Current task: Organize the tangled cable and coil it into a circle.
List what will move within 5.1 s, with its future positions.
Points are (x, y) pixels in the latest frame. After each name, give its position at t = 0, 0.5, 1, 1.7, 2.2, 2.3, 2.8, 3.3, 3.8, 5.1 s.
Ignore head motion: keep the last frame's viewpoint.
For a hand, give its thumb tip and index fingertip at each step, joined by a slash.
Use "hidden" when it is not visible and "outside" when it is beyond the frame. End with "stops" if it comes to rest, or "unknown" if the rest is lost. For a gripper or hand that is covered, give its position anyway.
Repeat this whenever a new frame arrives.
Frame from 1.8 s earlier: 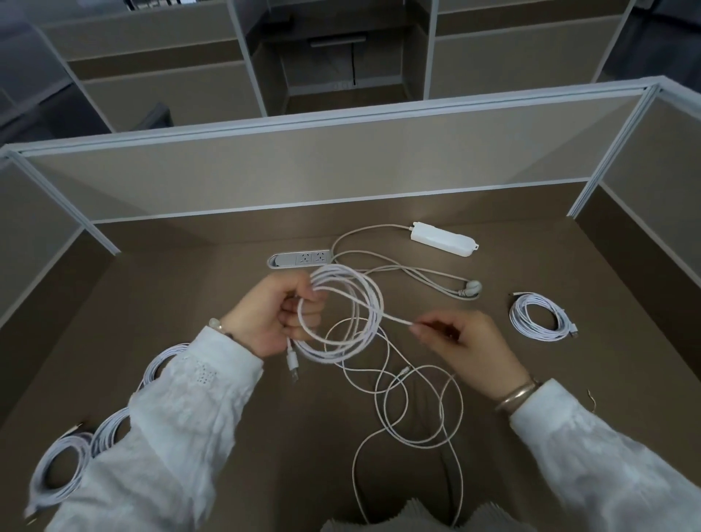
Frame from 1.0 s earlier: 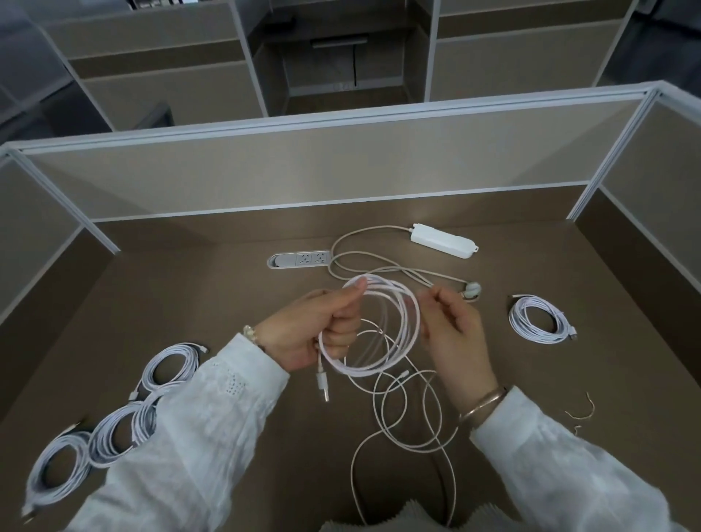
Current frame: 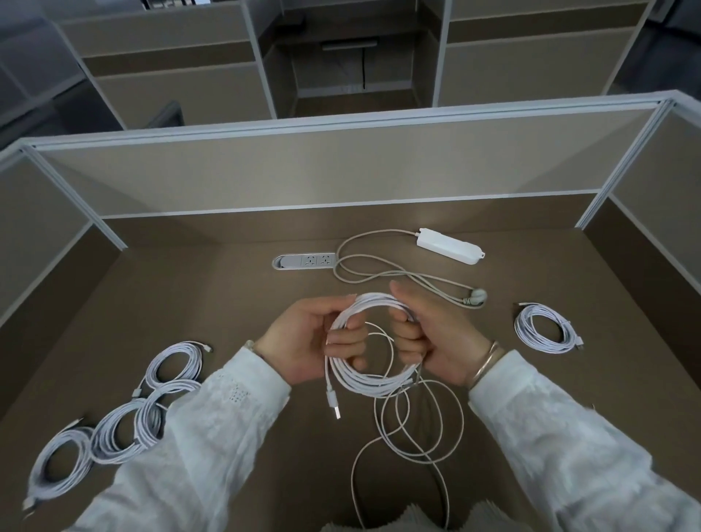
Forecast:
long white USB cable: (375, 344) (371, 333) (248, 265) (343, 328) (333, 327) (331, 323) (343, 321) (375, 335) (261, 278) (336, 342)
left hand: (365, 302)/(352, 327) (355, 276)/(346, 310) (210, 221)/(208, 248) (334, 273)/(327, 309) (333, 292)/(307, 307) (330, 292)/(302, 305) (343, 296)/(317, 314) (349, 276)/(359, 312) (240, 244)/(250, 266) (320, 358)/(301, 353)
right hand: (388, 281)/(405, 317) (387, 271)/(385, 308) (411, 335)/(407, 354) (345, 309)/(348, 306) (374, 312)/(369, 303) (383, 309)/(384, 304) (401, 286)/(388, 287) (379, 304)/(386, 317) (414, 327)/(413, 346) (438, 219)/(428, 220)

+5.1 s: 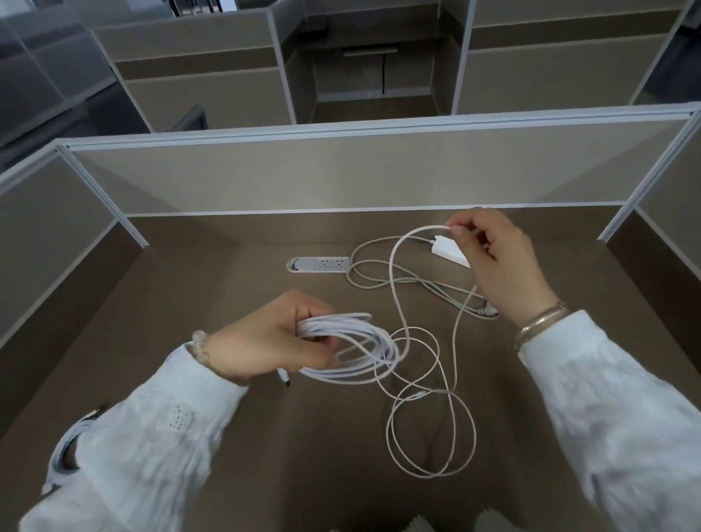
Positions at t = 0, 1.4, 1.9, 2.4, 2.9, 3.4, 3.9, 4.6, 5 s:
long white USB cable: (348, 349) (331, 271) (347, 281) (372, 350) (378, 348) (380, 344) (368, 325) (298, 269) (365, 335)
left hand: (332, 364)/(314, 359) (326, 248)/(307, 280) (340, 263)/(333, 298) (376, 286)/(352, 324) (364, 285)/(361, 329) (359, 295)/(370, 326) (351, 272)/(341, 300) (270, 228)/(271, 255) (360, 276)/(347, 309)
right hand: (456, 229)/(446, 229) (323, 370)/(327, 375) (345, 334)/(341, 351) (367, 317)/(385, 280) (389, 317)/(392, 341) (388, 283)/(406, 317) (402, 279)/(378, 311) (386, 365)/(385, 379) (369, 295)/(376, 292)

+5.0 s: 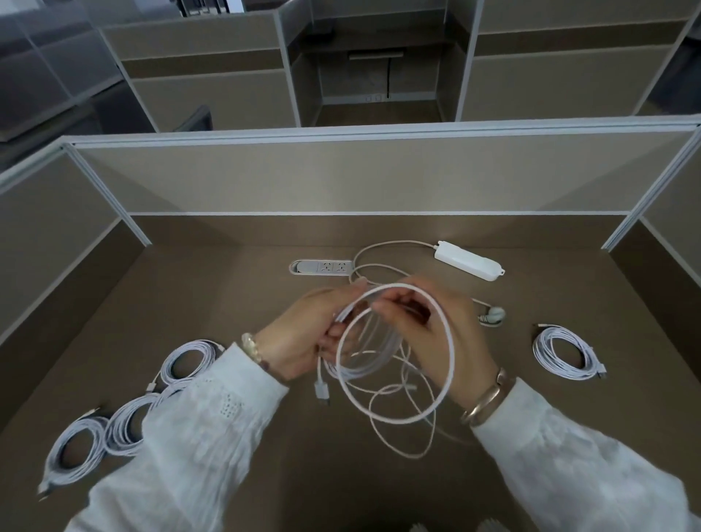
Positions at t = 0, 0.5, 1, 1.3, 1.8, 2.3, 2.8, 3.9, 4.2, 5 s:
long white USB cable: (370, 342) (381, 346) (378, 342) (382, 354) (297, 278) (305, 264) (344, 296) (328, 306) (284, 270) (312, 279)
left hand: (366, 282)/(352, 316) (376, 279)/(354, 319) (372, 280)/(340, 316) (374, 284)/(347, 328) (277, 232)/(272, 259) (274, 217)/(272, 252) (351, 259)/(341, 308) (325, 247)/(300, 275) (262, 228)/(257, 248) (299, 231)/(292, 272)
right hand: (375, 302)/(382, 299) (390, 296)/(390, 288) (386, 315)/(378, 269) (384, 317)/(390, 318) (420, 340)/(421, 348) (374, 353)/(380, 356) (327, 361)/(320, 353) (378, 340)/(376, 355) (386, 371)/(385, 371) (351, 335)/(346, 340)

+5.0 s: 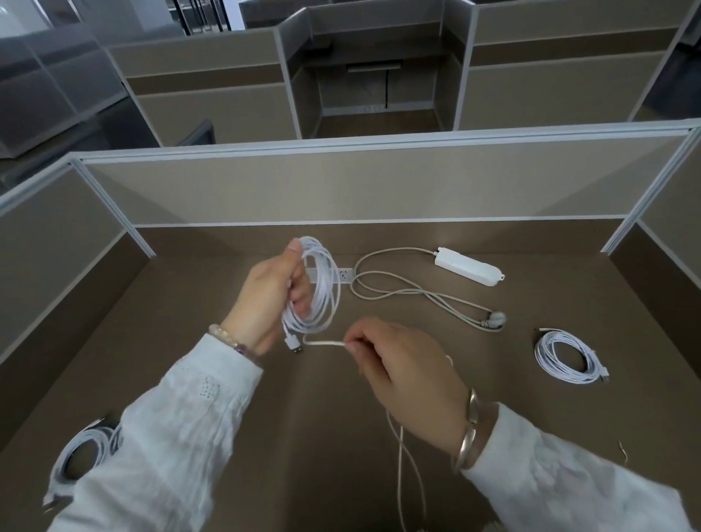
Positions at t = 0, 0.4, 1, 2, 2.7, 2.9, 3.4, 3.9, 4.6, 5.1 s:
long white USB cable: (312, 286) (364, 362) (373, 353) (309, 286) (285, 260) (296, 272) (368, 343) (336, 338) (323, 316) (308, 313)
left hand: (299, 240)/(293, 280) (372, 295)/(352, 325) (371, 286)/(346, 314) (282, 234)/(287, 262) (245, 220)/(249, 250) (275, 231)/(272, 263) (367, 278)/(353, 314) (345, 280)/(322, 306) (326, 261)/(309, 289) (311, 259)/(296, 289)
right hand: (351, 340)/(346, 345) (358, 306)/(366, 308) (376, 338)/(371, 319) (418, 343)/(418, 349) (394, 357)/(393, 356) (367, 357)/(362, 357) (370, 285)/(367, 288) (414, 348)/(418, 339) (404, 323)/(399, 325) (421, 327)/(423, 325)

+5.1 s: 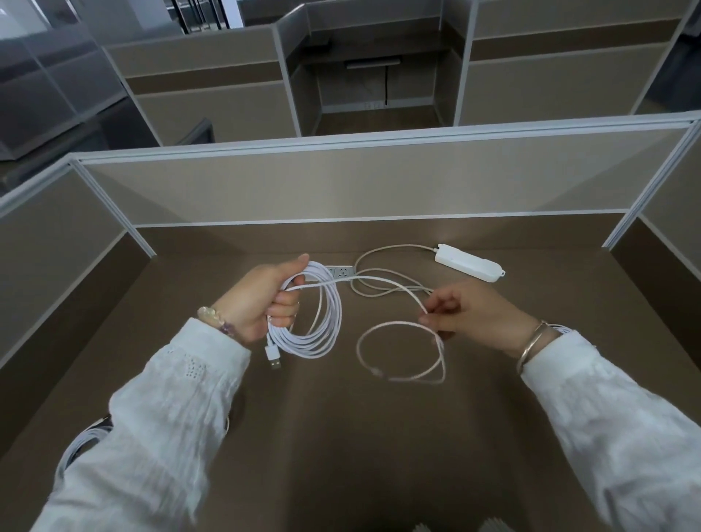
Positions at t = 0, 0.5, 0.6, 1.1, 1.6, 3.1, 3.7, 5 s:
long white USB cable: (307, 310) (310, 294) (307, 299) (331, 356) (316, 296) (327, 287) (268, 260) (332, 343)
left hand: (309, 256)/(294, 287) (302, 240)/(296, 271) (304, 244)/(301, 274) (348, 284)/(327, 325) (304, 250)/(275, 274) (307, 233)/(285, 273) (239, 217)/(229, 250) (344, 280)/(312, 306)
right hand: (420, 323)/(422, 322) (423, 318)/(425, 308) (430, 308)/(435, 297) (468, 249)/(468, 255) (440, 347)/(426, 339) (349, 359)/(345, 364) (402, 382)/(398, 378) (419, 303)/(416, 300)

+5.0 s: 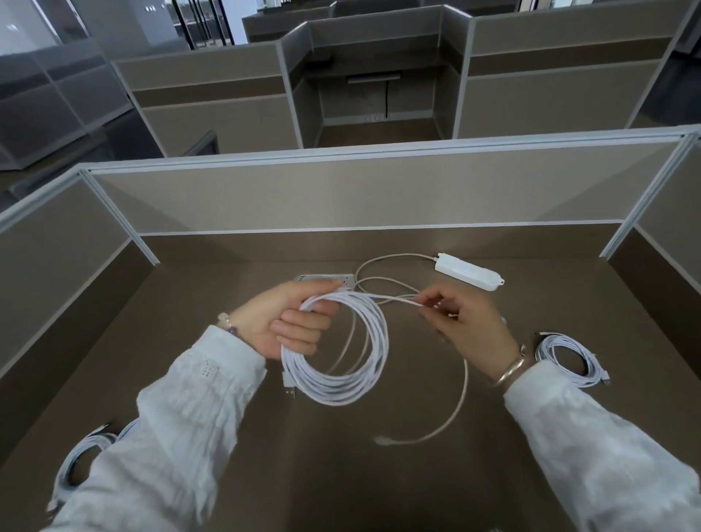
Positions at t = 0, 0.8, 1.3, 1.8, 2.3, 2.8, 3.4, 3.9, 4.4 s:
long white USB cable: (335, 348) (329, 284) (356, 307) (383, 323) (376, 381) (437, 400) (528, 426) (559, 442) (561, 435)
thin twist tie: (614, 492) (614, 492) (614, 492) (614, 492) (614, 492) (614, 492) (614, 492) (614, 492) (607, 476)
left hand: (347, 285)/(316, 311) (310, 234)/(303, 265) (343, 258)/(336, 289) (369, 264)/(364, 319) (400, 267)/(378, 339) (452, 367)/(434, 382) (552, 385)/(520, 385) (565, 386)/(564, 415) (554, 372)/(564, 416)
right hand: (420, 309)/(417, 306) (379, 378)/(381, 365) (340, 369)/(346, 369) (343, 360)/(371, 361) (377, 370)/(389, 302) (447, 367)/(453, 378) (537, 410)/(543, 411) (644, 475)/(642, 478) (600, 483)/(599, 488)

